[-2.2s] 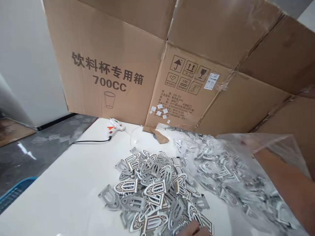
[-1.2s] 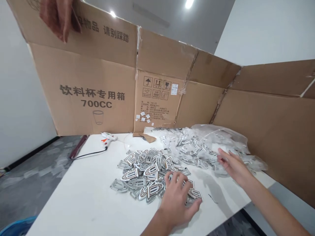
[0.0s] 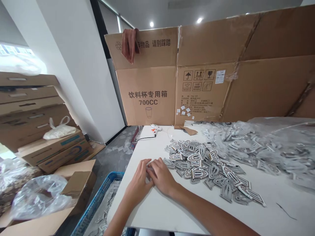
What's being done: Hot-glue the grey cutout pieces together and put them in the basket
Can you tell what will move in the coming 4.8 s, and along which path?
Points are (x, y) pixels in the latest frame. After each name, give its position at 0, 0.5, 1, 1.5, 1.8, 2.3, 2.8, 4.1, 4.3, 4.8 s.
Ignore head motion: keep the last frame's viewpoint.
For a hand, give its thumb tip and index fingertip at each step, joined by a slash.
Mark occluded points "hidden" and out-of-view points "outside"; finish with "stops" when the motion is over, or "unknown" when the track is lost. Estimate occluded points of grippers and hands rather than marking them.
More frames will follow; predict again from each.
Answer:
grey arched cutout piece: hidden (166, 161) (169, 158) (175, 150) (181, 144) (176, 150) (177, 151) (175, 151) (172, 148) (140, 141)
stack of translucent plastic sheets: (149, 172) (152, 172) (156, 163) (156, 161) hidden hidden hidden hidden hidden hidden
left hand: (150, 177)/(153, 162) (158, 174)/(156, 161) (162, 160)/(160, 159) (163, 156)/(162, 156) (174, 166)/(174, 160) (174, 164)/(170, 163) (173, 150)/(172, 151) (177, 154)/(175, 148) (173, 149)/(171, 148) (143, 140)/(143, 144)
right hand: (149, 170)/(148, 172) (166, 164)/(167, 161) (171, 160)/(169, 158) (178, 150)/(174, 150) (182, 146)/(178, 141) (177, 147)/(178, 148) (179, 147)/(180, 150) (178, 148)/(177, 151) (176, 144)/(174, 147) (150, 132)/(153, 132)

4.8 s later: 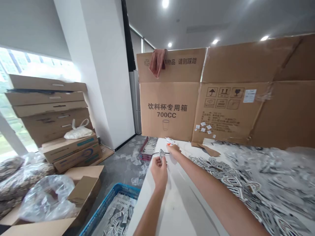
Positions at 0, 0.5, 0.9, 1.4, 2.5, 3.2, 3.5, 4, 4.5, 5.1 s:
white hot glue gun: (172, 142) (176, 142) (207, 149) (212, 170) (205, 176) (205, 175) (207, 175) (205, 175) (202, 179) (201, 177)
grey arched cutout piece: (161, 156) (160, 156) (162, 152) (187, 159) (192, 161) (191, 159) (188, 159) (184, 156) (181, 159) (184, 160)
left hand: (165, 155)/(164, 159) (163, 156)/(162, 159) (165, 153)/(162, 155) (190, 161)/(186, 162) (193, 164)/(190, 165) (193, 163)/(189, 164) (188, 162)/(187, 161) (186, 159)/(182, 160) (185, 159)/(179, 157) (187, 160)/(181, 159)
right hand: (168, 145)/(171, 145) (171, 142)/(173, 144) (199, 158)/(200, 154) (206, 173)/(206, 177) (205, 180)/(208, 186) (206, 179)/(209, 186) (205, 179)/(209, 185) (205, 180)/(208, 187) (205, 186)/(204, 187) (206, 185)/(204, 186)

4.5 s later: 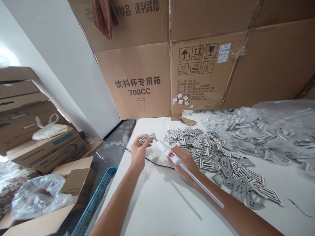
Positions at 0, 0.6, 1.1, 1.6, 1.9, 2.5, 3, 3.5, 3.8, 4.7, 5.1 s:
white hot glue gun: (168, 152) (169, 151) (169, 151) (169, 151) (169, 152) (170, 151) (169, 151) (180, 140) (182, 139) (187, 136) (190, 134)
left hand: (152, 137)/(148, 137) (154, 138)/(150, 138) (155, 138)/(151, 138) (155, 138)/(151, 138) (155, 138)/(150, 137) (154, 138)/(149, 138) (151, 139)/(146, 136) (164, 154)/(163, 151) (170, 160)/(170, 158) (170, 139)/(168, 140) (177, 144)/(174, 146)
right hand: (172, 158)/(171, 159) (173, 156)/(172, 158) (175, 156)/(172, 157) (174, 155)/(172, 158) (174, 156)/(172, 158) (173, 156)/(172, 158) (172, 156)/(170, 157) (177, 145)/(177, 148) (178, 142)/(177, 148) (181, 139)/(179, 142) (182, 138)/(181, 136)

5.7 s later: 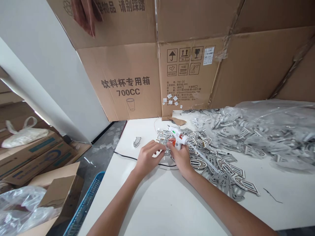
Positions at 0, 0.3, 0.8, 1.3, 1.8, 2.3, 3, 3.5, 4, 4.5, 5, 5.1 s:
white hot glue gun: (178, 136) (178, 136) (178, 137) (178, 136) (179, 137) (173, 140) (165, 145) (166, 145) (166, 144) (165, 146) (162, 149) (162, 149)
grey arched cutout piece: (167, 148) (167, 149) (167, 148) (167, 148) (165, 145) (151, 136) (150, 136) (151, 136) (149, 135) (138, 136) (142, 138) (143, 138)
left hand: (164, 150)/(167, 152) (162, 150)/(168, 153) (164, 151)/(168, 152) (163, 150)/(166, 152) (167, 151)/(163, 147) (156, 140)/(155, 142) (154, 138)/(153, 141) (154, 138)/(154, 142) (151, 138)/(151, 140) (144, 135)/(143, 135) (148, 136)/(145, 135) (149, 137)/(146, 135)

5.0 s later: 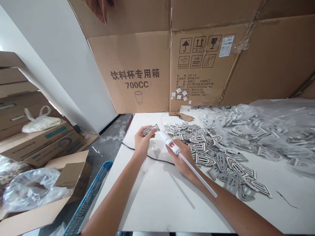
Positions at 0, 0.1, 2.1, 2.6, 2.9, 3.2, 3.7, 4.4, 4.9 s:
white hot glue gun: (170, 142) (170, 142) (189, 132) (187, 132) (186, 132) (186, 131) (194, 130) (194, 131) (189, 132)
grey arched cutout piece: (151, 130) (151, 130) hidden (149, 137) (149, 137) (149, 137) (149, 137) (149, 137) hidden
grey arched cutout piece: hidden hidden hidden (170, 145) (171, 144) (170, 135) (176, 142) (176, 142) (171, 141)
left hand: (157, 129)/(153, 128) (157, 129)/(154, 128) (162, 140)/(164, 131) (170, 147)/(172, 143) (172, 146)/(172, 145) (166, 138)/(168, 137) (170, 148)/(165, 149) (172, 163)/(166, 156) (170, 139)/(167, 139)
right hand: (169, 146)/(172, 152) (169, 146)/(172, 151) (182, 136)/(181, 135) (180, 136)/(179, 136) (179, 136)/(179, 135) (177, 137)/(179, 133) (179, 136)/(184, 133) (179, 136)/(184, 133) (174, 137)/(180, 134)

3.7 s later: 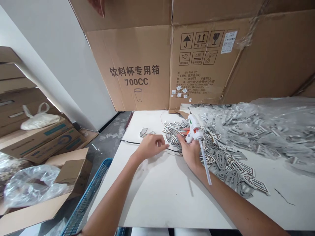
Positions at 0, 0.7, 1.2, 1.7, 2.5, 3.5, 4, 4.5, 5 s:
white hot glue gun: (194, 128) (193, 129) (189, 130) (186, 130) (185, 130) (172, 135) stops
grey arched cutout piece: (176, 140) (176, 140) (171, 139) (170, 136) (168, 135) (157, 126) stops
left hand: (170, 145)/(164, 146) (171, 161)/(165, 154) (170, 136)/(166, 137) (170, 137)/(168, 139) (168, 135)/(166, 131) (161, 128)/(158, 129) stops
right hand: (178, 134)/(184, 131) (178, 134)/(184, 131) (174, 135)/(179, 132) (173, 134)/(176, 134) (173, 135)/(175, 135) (167, 142)/(170, 145) unknown

